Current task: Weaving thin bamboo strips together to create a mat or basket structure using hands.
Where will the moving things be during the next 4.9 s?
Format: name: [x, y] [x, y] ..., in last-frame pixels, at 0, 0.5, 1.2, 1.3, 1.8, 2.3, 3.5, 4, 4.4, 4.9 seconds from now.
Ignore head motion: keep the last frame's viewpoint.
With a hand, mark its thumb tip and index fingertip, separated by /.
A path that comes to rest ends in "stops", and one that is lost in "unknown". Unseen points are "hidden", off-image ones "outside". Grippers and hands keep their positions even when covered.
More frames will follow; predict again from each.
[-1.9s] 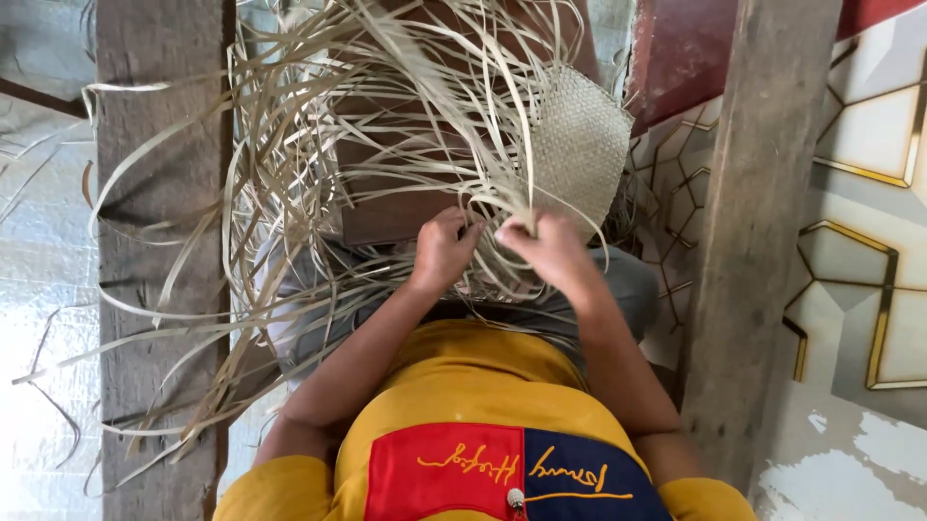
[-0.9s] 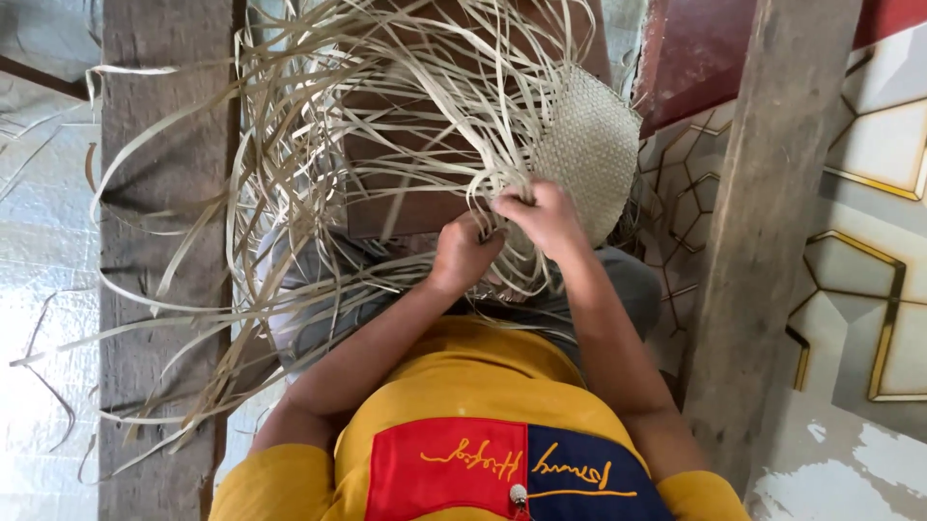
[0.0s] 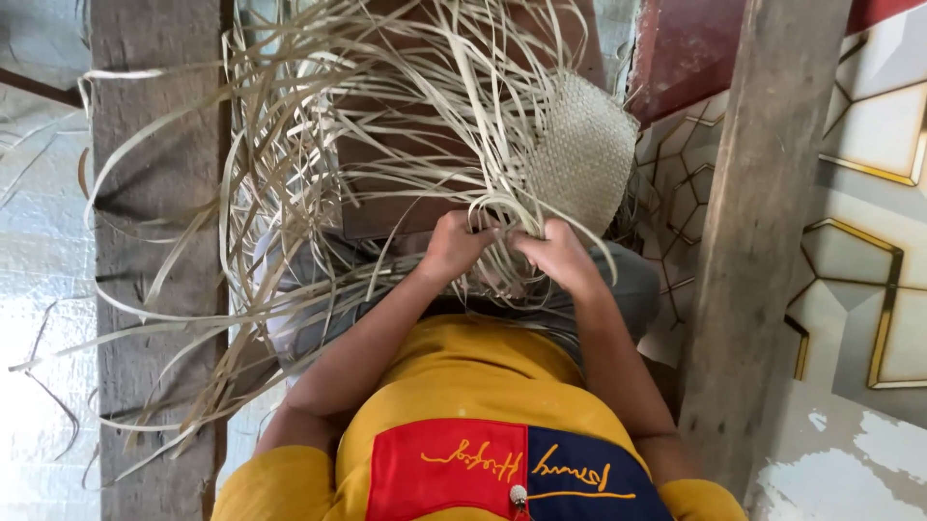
left hand: [497, 237]/[499, 231] [504, 226]/[499, 221] [495, 215]/[494, 214] [494, 215]/[494, 218] [501, 220]/[501, 221] [509, 225]/[499, 227] [509, 212]/[502, 207] outside/[342, 4] [427, 206]/[429, 190] [426, 248]/[422, 252]
right hand: [509, 240]/[526, 266] [499, 195]/[513, 210] [517, 235]/[525, 229] [505, 253]/[532, 255] [519, 235]/[527, 243] [511, 213]/[535, 203] [516, 251]/[527, 229] [517, 268]/[539, 284] [550, 209]/[554, 185] [499, 221]/[507, 187]

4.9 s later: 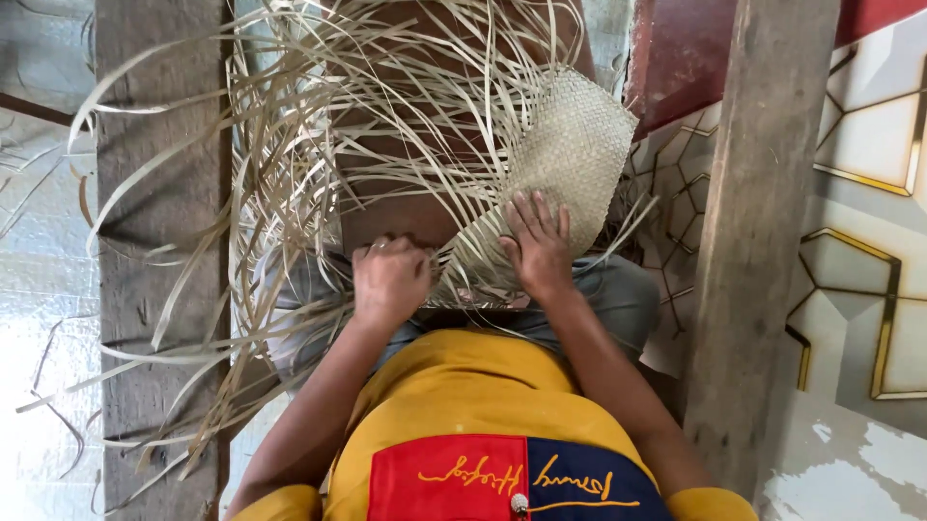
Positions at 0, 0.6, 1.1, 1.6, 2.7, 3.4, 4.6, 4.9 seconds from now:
left hand: [425, 264]/[422, 268] [466, 243]/[458, 244] [471, 252]/[465, 250] [494, 233]/[503, 222] [483, 216]/[475, 217] [405, 229]/[428, 204] [470, 229]/[458, 229] [460, 238]/[448, 237]
right hand: [498, 236]/[505, 203] [509, 216]/[500, 199] [502, 209]/[503, 213] [495, 199]/[502, 191] [496, 211]/[491, 207] [504, 209]/[500, 197] [509, 214]/[507, 191] [510, 213]/[508, 186]

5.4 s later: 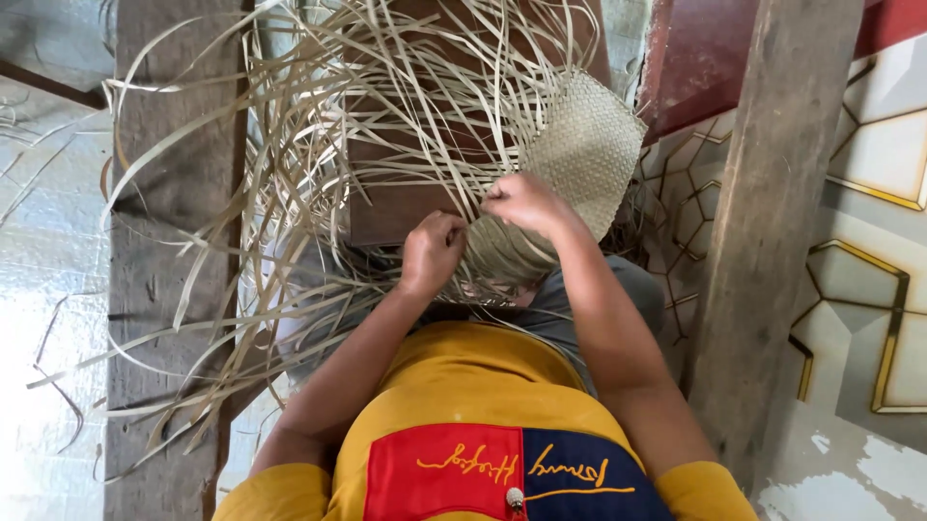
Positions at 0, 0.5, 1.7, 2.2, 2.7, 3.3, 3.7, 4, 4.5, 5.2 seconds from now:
left hand: [461, 230]/[464, 225] [460, 224]/[461, 219] [468, 239]/[467, 240] [459, 234]/[465, 232] [463, 237]/[468, 233] [451, 233]/[459, 236] [473, 236]/[474, 234] [470, 230]/[473, 229] [477, 224]/[477, 221] [481, 218]/[479, 222]
right hand: [483, 213]/[489, 215] [515, 183]/[515, 168] [515, 199]/[515, 193] [467, 230]/[471, 224] [478, 267]/[477, 261] [488, 256]/[485, 247] [488, 253]/[481, 251] [486, 225]/[480, 222] [483, 210]/[489, 203] [512, 239]/[518, 229]

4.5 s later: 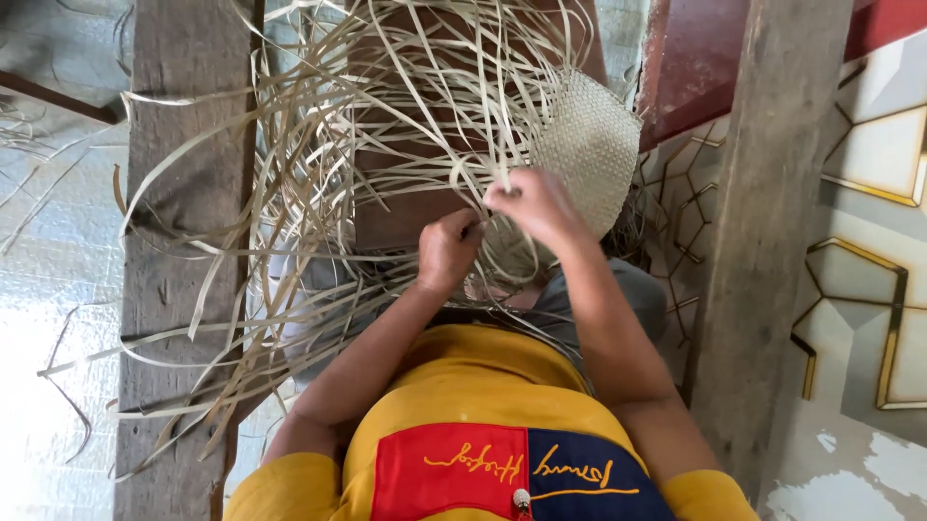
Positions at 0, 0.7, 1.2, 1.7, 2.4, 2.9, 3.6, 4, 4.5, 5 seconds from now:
left hand: [481, 226]/[481, 223] [485, 220]/[483, 224] [493, 231]/[495, 237] [500, 236]/[484, 249] [497, 226]/[497, 222] [504, 240]/[494, 237] [501, 218]/[503, 208] [503, 228]/[501, 221] [507, 229]/[505, 225] [517, 238]/[503, 243]
right hand: [486, 211]/[492, 205] [515, 238]/[521, 229] [507, 251]/[509, 248] [488, 210]/[508, 215] [515, 236]/[534, 244] [520, 224]/[529, 207] [523, 260]/[528, 259] [520, 241]/[537, 256] [510, 242]/[519, 246] [518, 216]/[533, 206]

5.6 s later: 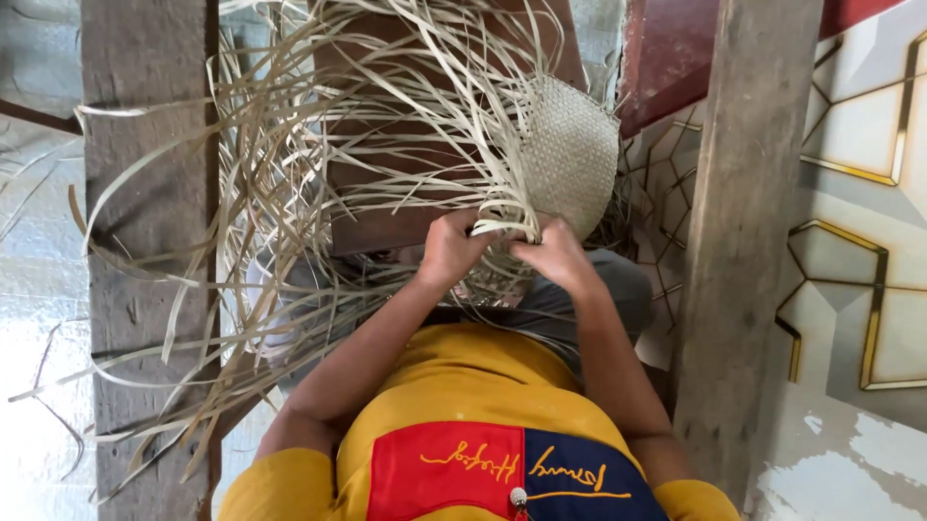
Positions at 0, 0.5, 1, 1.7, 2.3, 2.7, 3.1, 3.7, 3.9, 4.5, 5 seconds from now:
left hand: [494, 226]/[493, 215] [497, 229]/[490, 212] [496, 230]/[487, 228] [494, 207]/[484, 197] [499, 203]/[497, 196] [467, 123]/[472, 115] [370, 119]/[357, 114] [434, 257]/[427, 255] [398, 277]/[394, 278] [469, 237]/[461, 235] [479, 215]/[485, 197]
right hand: [510, 250]/[510, 247] [512, 244]/[518, 258] [515, 231]/[533, 220] [523, 218]/[523, 208] [499, 257]/[499, 257] [518, 251]/[516, 251] [577, 227]/[564, 231] [495, 226]/[504, 195] [495, 222]/[506, 192] [498, 198]/[494, 197] [494, 191]/[497, 189]

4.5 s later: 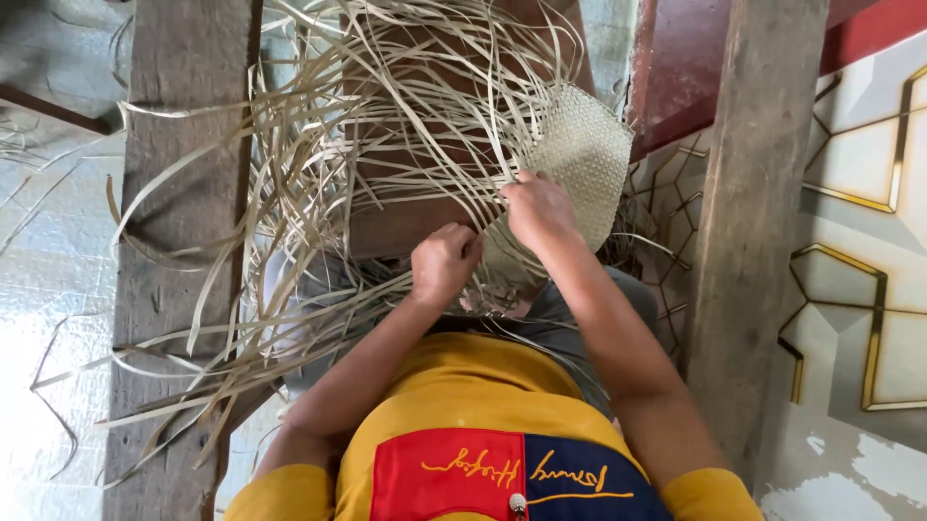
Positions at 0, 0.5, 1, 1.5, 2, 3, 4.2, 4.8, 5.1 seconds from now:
left hand: [479, 245]/[472, 243] [490, 223]/[496, 206] [435, 122]/[431, 86] [479, 187]/[484, 185] [328, 137]/[339, 117] [463, 239]/[460, 236] [432, 264]/[427, 266] [486, 219]/[492, 220] [452, 239]/[445, 240]
right hand: [508, 208]/[504, 207] [506, 201]/[509, 199] [497, 216]/[497, 219] [506, 208]/[503, 210] [495, 216]/[493, 216] [510, 212]/[510, 191] [505, 200]/[516, 181] stops

